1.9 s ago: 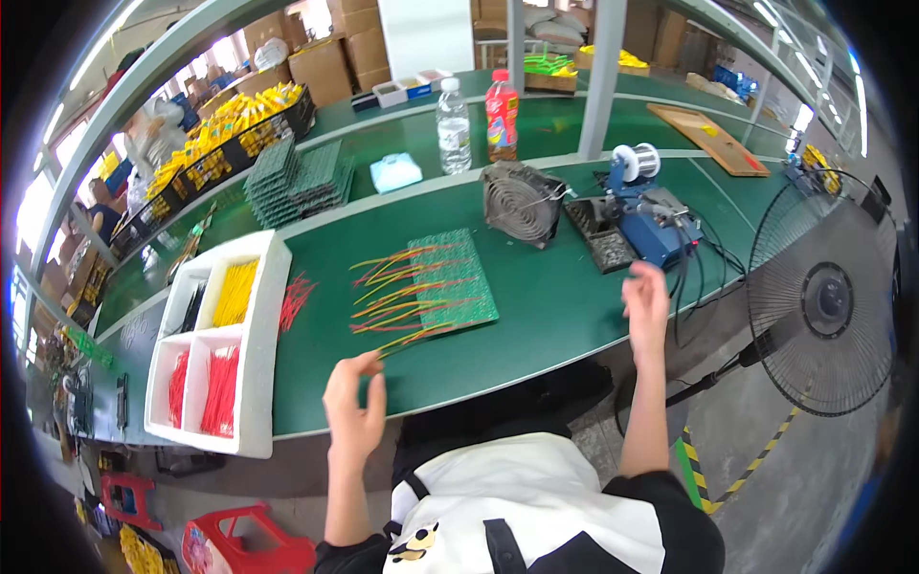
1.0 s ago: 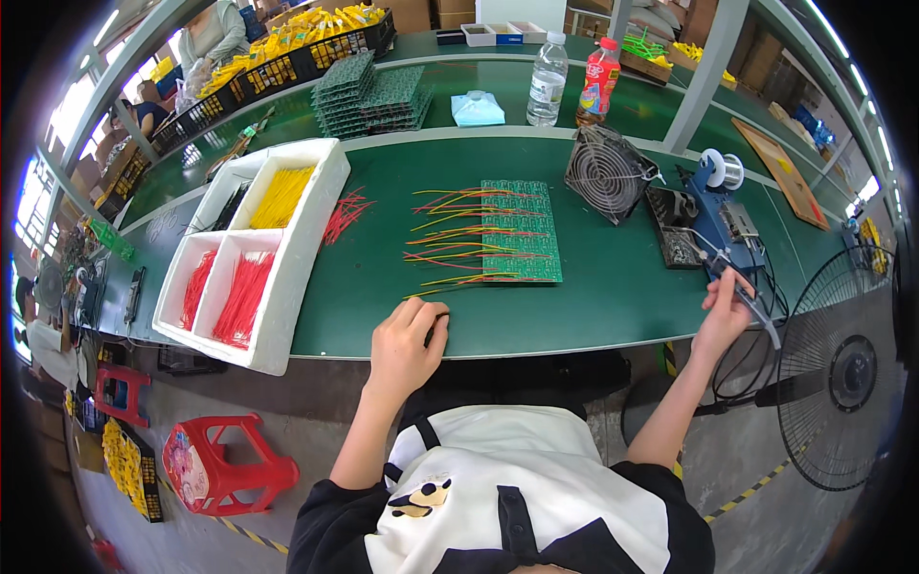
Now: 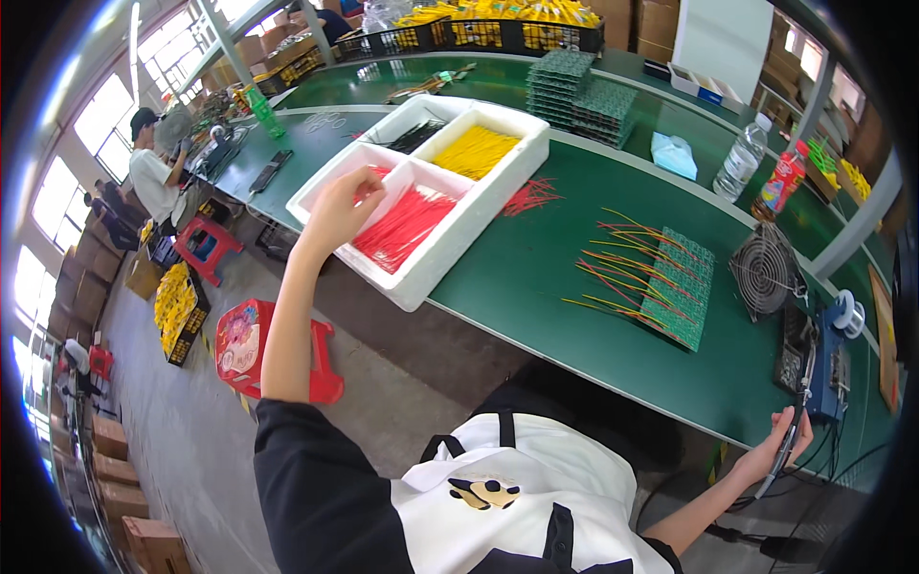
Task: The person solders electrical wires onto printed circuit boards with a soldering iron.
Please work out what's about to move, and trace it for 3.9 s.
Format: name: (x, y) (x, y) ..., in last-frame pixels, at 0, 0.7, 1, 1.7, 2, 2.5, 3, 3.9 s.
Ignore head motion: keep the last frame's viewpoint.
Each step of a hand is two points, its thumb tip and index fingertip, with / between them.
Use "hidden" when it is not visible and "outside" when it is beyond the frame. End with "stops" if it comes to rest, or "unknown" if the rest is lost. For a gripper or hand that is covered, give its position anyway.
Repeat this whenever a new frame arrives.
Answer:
soldering iron with solder feed tube: (795, 419) (775, 383) (777, 382) (778, 377) (777, 377) (777, 380) (785, 383) (777, 376)
small bunch of red wires: hidden hidden (400, 200) (398, 194) (397, 193) (404, 208) (375, 183) (676, 198)
left hand: (376, 196)/(373, 189) (401, 220)/(397, 218) (400, 207)/(397, 205) (396, 201)/(398, 203) (398, 200)/(398, 203) (406, 219)/(399, 215) (381, 195)/(372, 195) (672, 199)/(666, 199)
right hand: (793, 410)/(799, 408) (779, 380)/(771, 384) (780, 383)/(776, 383) (782, 383)/(777, 383) (781, 383)/(777, 382) (780, 382)/(777, 383) (779, 384)/(776, 390) (770, 369)/(768, 375)

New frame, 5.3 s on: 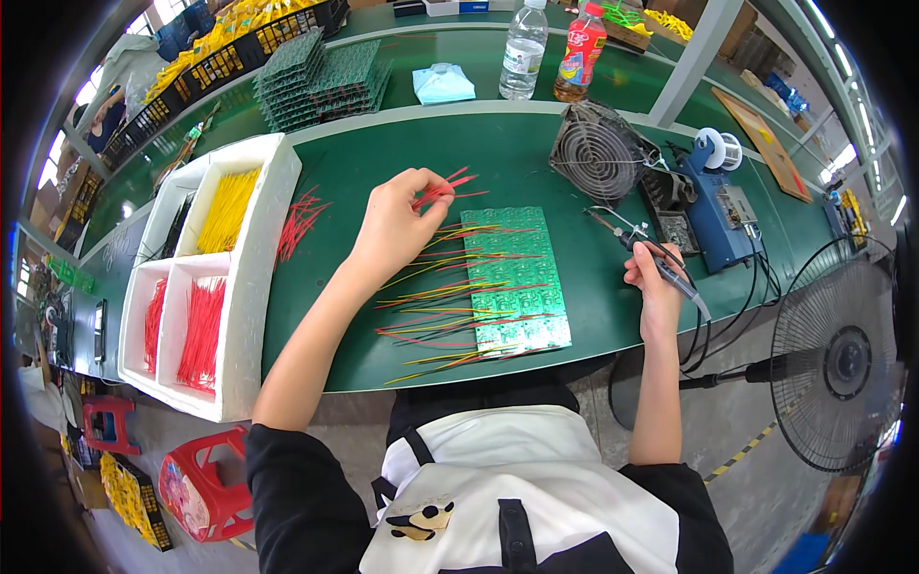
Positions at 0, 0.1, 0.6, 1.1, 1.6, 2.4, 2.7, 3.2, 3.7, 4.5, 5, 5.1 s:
soldering iron with solder feed tube: (649, 254) (648, 254) (643, 252) (647, 240) (601, 238) (585, 249) (586, 250) (584, 250) (595, 248) (649, 264) (620, 261) (606, 261)
small bunch of red wires: (442, 189) (444, 196) (445, 215) (445, 213) (446, 221) (453, 214) (455, 214) (457, 214) (460, 215) (497, 287) (476, 250) (469, 248)
left hand: (444, 199)/(443, 191) (447, 207)/(446, 199) (455, 215)/(454, 206) (453, 221)/(453, 215) (457, 223)/(456, 216) (459, 218)/(461, 212) (460, 218)/(464, 212) (460, 218)/(467, 211) (460, 217)/(467, 210) (484, 304)/(500, 291) (470, 256)/(464, 244) (468, 253)/(463, 242)
right hand: (639, 244)/(642, 249) (638, 245)/(641, 250) (636, 247)/(641, 251) (648, 234)/(644, 238) (605, 235)/(605, 241) (586, 244)/(589, 251) (585, 244)/(590, 253) (584, 244)/(589, 255) (595, 241)/(598, 251) (653, 261)/(653, 268) (622, 256)/(624, 262) (607, 258)/(610, 264)

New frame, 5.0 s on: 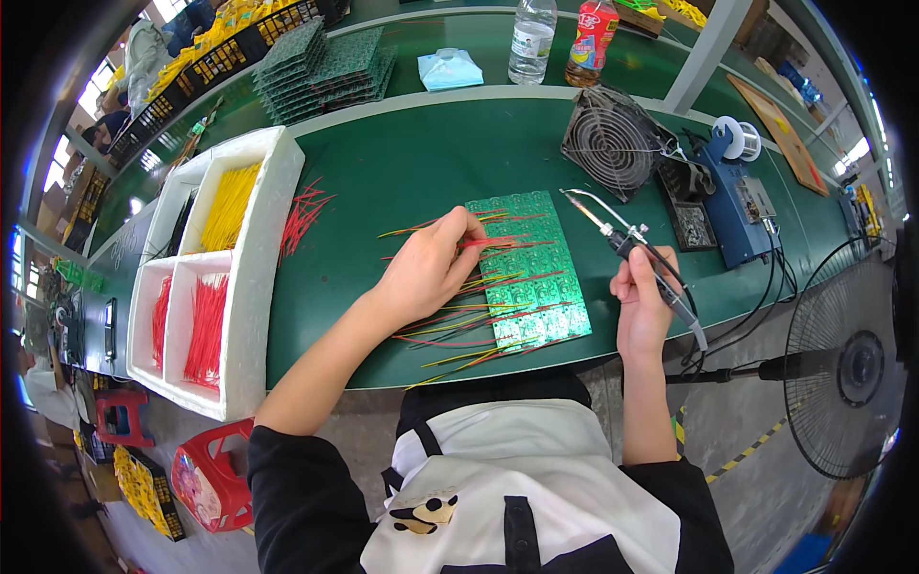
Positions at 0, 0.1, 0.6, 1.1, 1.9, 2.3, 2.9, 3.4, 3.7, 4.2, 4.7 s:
soldering iron with solder feed tube: (635, 255) (621, 255) (606, 266) (599, 269) (595, 270) (601, 270) (645, 284) (629, 297) (627, 298) (622, 304) (621, 303)
small bunch of red wires: (484, 243) (477, 240) (463, 255) (464, 254) (466, 251) (469, 248) (475, 256) (486, 272) (475, 267) (481, 265) (484, 268)
left hand: (478, 250)/(471, 236) (475, 245)/(470, 235) (466, 250)/(470, 246) (464, 248)/(476, 239) (466, 245)/(479, 237) (467, 243)/(480, 236) (462, 240)/(467, 237) (485, 277)/(480, 265) (476, 273)/(473, 264) (482, 269)/(479, 264) (483, 274)/(483, 267)
right hand: (637, 250)/(639, 257) (621, 252)/(625, 258) (608, 261)/(615, 271) (598, 265)/(607, 270) (597, 266)/(604, 274) (604, 262)/(612, 275) (651, 279)/(651, 290) (636, 293)/(638, 302) (634, 293)/(638, 304) (627, 301)/(633, 307) (626, 299)/(631, 306)

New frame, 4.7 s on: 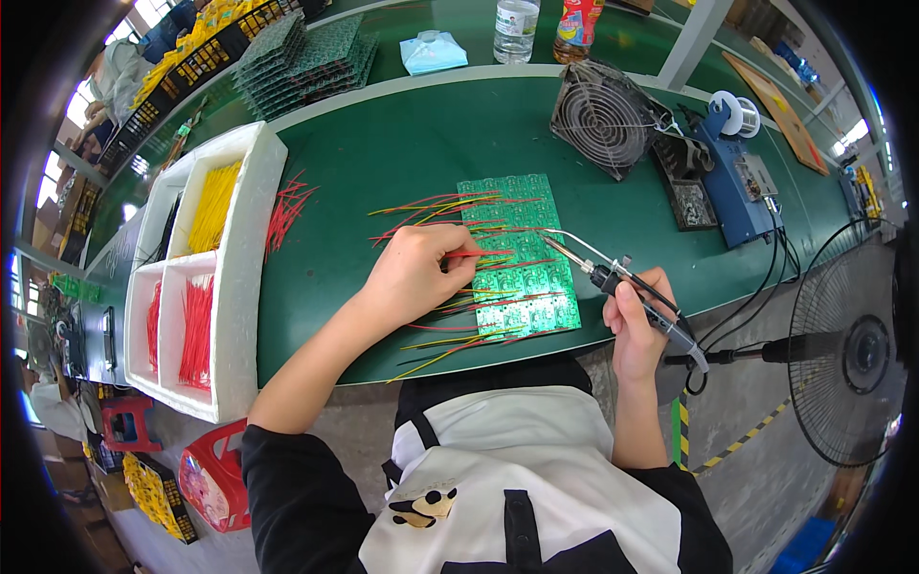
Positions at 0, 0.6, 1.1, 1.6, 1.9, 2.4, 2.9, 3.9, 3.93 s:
soldering iron with solder feed tube: (617, 287) (600, 291) stops
right hand: (622, 283)/(629, 290) (600, 289)/(612, 293) stops

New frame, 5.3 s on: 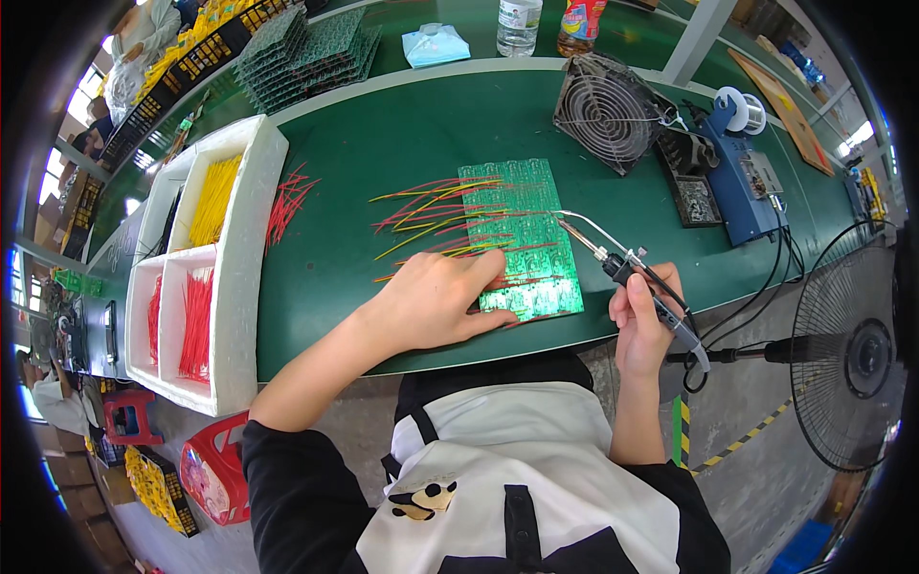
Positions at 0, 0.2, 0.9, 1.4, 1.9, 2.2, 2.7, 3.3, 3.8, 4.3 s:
soldering iron with solder feed tube: (629, 277) (629, 273) (616, 278) (614, 281) (614, 281) (611, 281) (603, 284) (612, 283) (612, 283) (619, 282)
green circuit board panel with attached wires: (518, 238) (515, 217) stops
small bunch of red wires: (495, 284) (488, 258) (481, 246) (482, 246) (483, 244) (485, 244) (485, 243) stops
left hand: (506, 316)/(488, 285) (504, 287)/(483, 254) (480, 250)/(482, 242) (480, 250)/(482, 243) (480, 250)/(484, 241) (479, 250)/(485, 242) (481, 249)/(485, 242) (480, 251)/(486, 243) (483, 255)/(486, 246) (477, 245)/(485, 238)
right hand: (635, 274)/(639, 281) (634, 272)/(639, 275) (618, 277)/(628, 280) (618, 280)/(627, 285) (618, 279)/(629, 284) (613, 279)/(622, 284) (605, 283)/(615, 288) (614, 281)/(624, 286) (614, 281)/(623, 286) (622, 279)/(630, 283)

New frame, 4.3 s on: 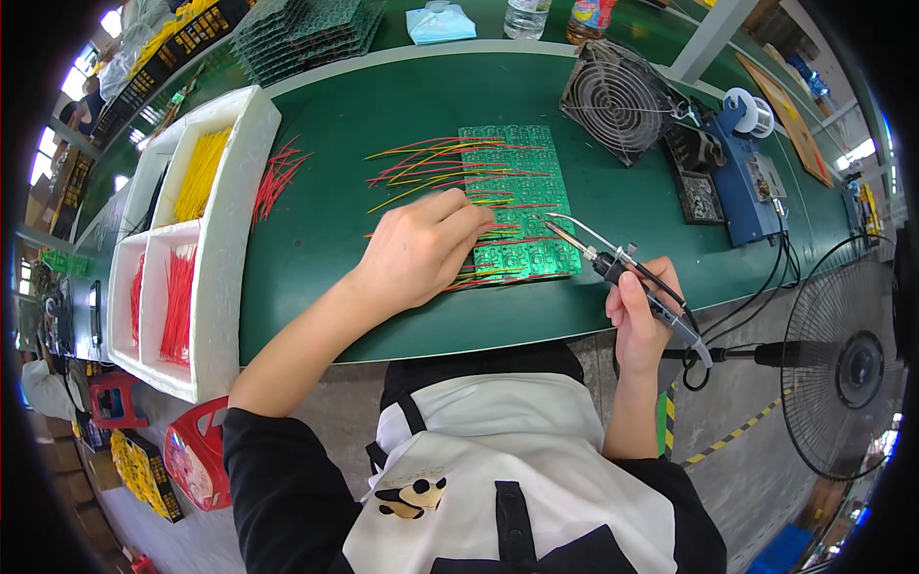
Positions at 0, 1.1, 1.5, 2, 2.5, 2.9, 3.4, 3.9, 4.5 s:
soldering iron with solder feed tube: (622, 276) (664, 219) (668, 220) (657, 256) (649, 270) (618, 288) (613, 286) (652, 275) (632, 271)
green circuit board panel with attached wires: (517, 201) (517, 178) stops
small bunch of red wires: (492, 227) (501, 243) (483, 238) (486, 239) (492, 241) stops
left hand: (477, 229)/(486, 222) (492, 250)/(492, 242) (483, 240)/(483, 233) (481, 235)/(483, 231) (483, 246)/(490, 237) stops
right hand: (625, 273)/(632, 277) (668, 217)/(673, 223) (669, 217)/(673, 227) (663, 254)/(665, 260) (655, 268)/(660, 275) (621, 286)/(632, 293) (614, 284)/(625, 291) (661, 272)/(660, 280) (638, 260)/(645, 275)

